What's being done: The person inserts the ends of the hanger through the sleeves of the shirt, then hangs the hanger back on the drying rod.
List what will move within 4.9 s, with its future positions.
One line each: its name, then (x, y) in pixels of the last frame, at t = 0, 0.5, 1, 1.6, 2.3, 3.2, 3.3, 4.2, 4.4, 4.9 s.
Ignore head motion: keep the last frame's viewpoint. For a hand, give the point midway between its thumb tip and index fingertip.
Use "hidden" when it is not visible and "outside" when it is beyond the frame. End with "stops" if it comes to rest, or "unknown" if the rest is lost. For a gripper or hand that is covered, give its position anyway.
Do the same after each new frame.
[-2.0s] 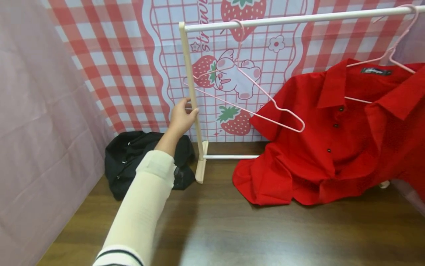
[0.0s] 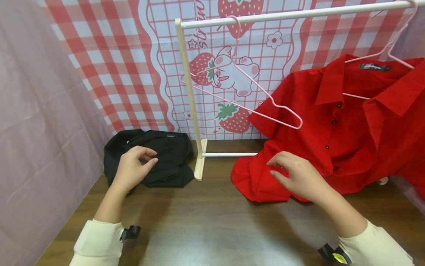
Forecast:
black button-up shirt: (158, 157) (158, 157) (158, 157) (150, 158) (151, 166) (152, 178) (153, 179) stops
left hand: (161, 157) (143, 159) (129, 164) (138, 175) (141, 190) (143, 205) (143, 207) (128, 188) (121, 177) (130, 184)
right hand: (273, 170) (237, 178) (206, 183) (182, 185) (186, 196) (195, 209) (195, 211) (194, 185) (191, 179) (186, 192)

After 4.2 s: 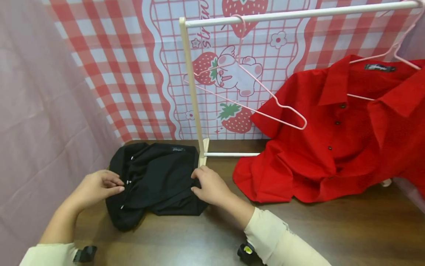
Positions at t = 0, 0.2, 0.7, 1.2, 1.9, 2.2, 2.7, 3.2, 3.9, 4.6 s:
black button-up shirt: (155, 182) (155, 182) (156, 182) (153, 182) (149, 179) (153, 179) (161, 179) (177, 176) (211, 175) (239, 180)
left hand: (130, 187) (123, 176) (132, 183) (132, 190) (128, 180) (130, 174) (138, 166) (151, 162) (183, 162) (208, 169)
right hand: (196, 185) (193, 179) (188, 192) (187, 189) (192, 172) (196, 164) (206, 154) (223, 146) (256, 148) (290, 164)

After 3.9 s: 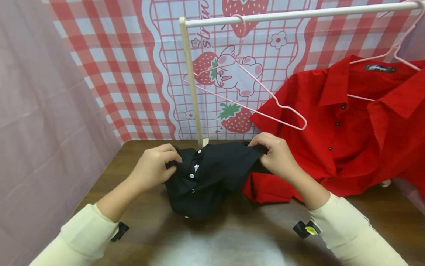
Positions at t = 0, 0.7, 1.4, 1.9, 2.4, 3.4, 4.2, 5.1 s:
black button-up shirt: (211, 176) (239, 181) (239, 189) (244, 192) (245, 192) (247, 184) (247, 168) (245, 184)
left hand: (182, 162) (207, 169) (204, 191) (204, 178) (222, 157) (203, 144) (195, 117) (194, 140)
right hand: (256, 148) (290, 164) (291, 189) (295, 187) (289, 165) (315, 149) (320, 114) (306, 142)

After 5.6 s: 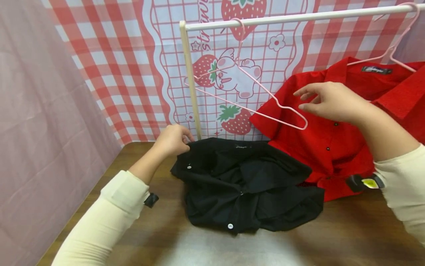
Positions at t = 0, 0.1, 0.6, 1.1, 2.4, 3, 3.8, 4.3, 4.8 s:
pink wire hanger: (242, 88) (242, 88) (243, 88) (243, 84) (295, 93) (301, 125) (263, 161) (245, 159) (244, 156)
left hand: (195, 144) (196, 145) (197, 146) (196, 147) (195, 144) (196, 141) (213, 140) (231, 152) (222, 145)
right hand: (301, 102) (294, 98) (272, 96) (278, 94) (341, 104) (349, 140) (304, 171) (283, 169) (282, 168)

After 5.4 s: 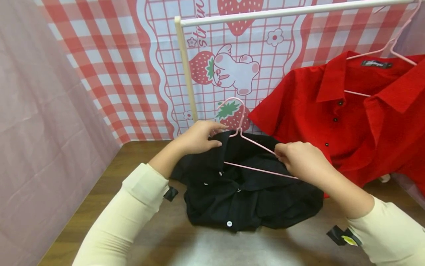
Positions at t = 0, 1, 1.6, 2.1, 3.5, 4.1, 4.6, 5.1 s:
pink wire hanger: (240, 151) (229, 149) (224, 141) (223, 143) (229, 139) (223, 142) (214, 142) (224, 145)
left hand: (229, 136) (219, 138) (213, 132) (213, 134) (221, 136) (212, 137) (203, 136) (212, 139)
right hand: (282, 159) (299, 144) (305, 151) (318, 135) (234, 164) (283, 132) (315, 135) (283, 135)

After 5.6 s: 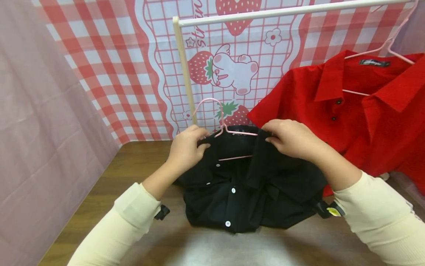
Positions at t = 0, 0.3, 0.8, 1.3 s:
pink wire hanger: (227, 145) (232, 142) (231, 140) (238, 136)
right hand: (267, 138) (273, 137) (287, 142) (293, 144)

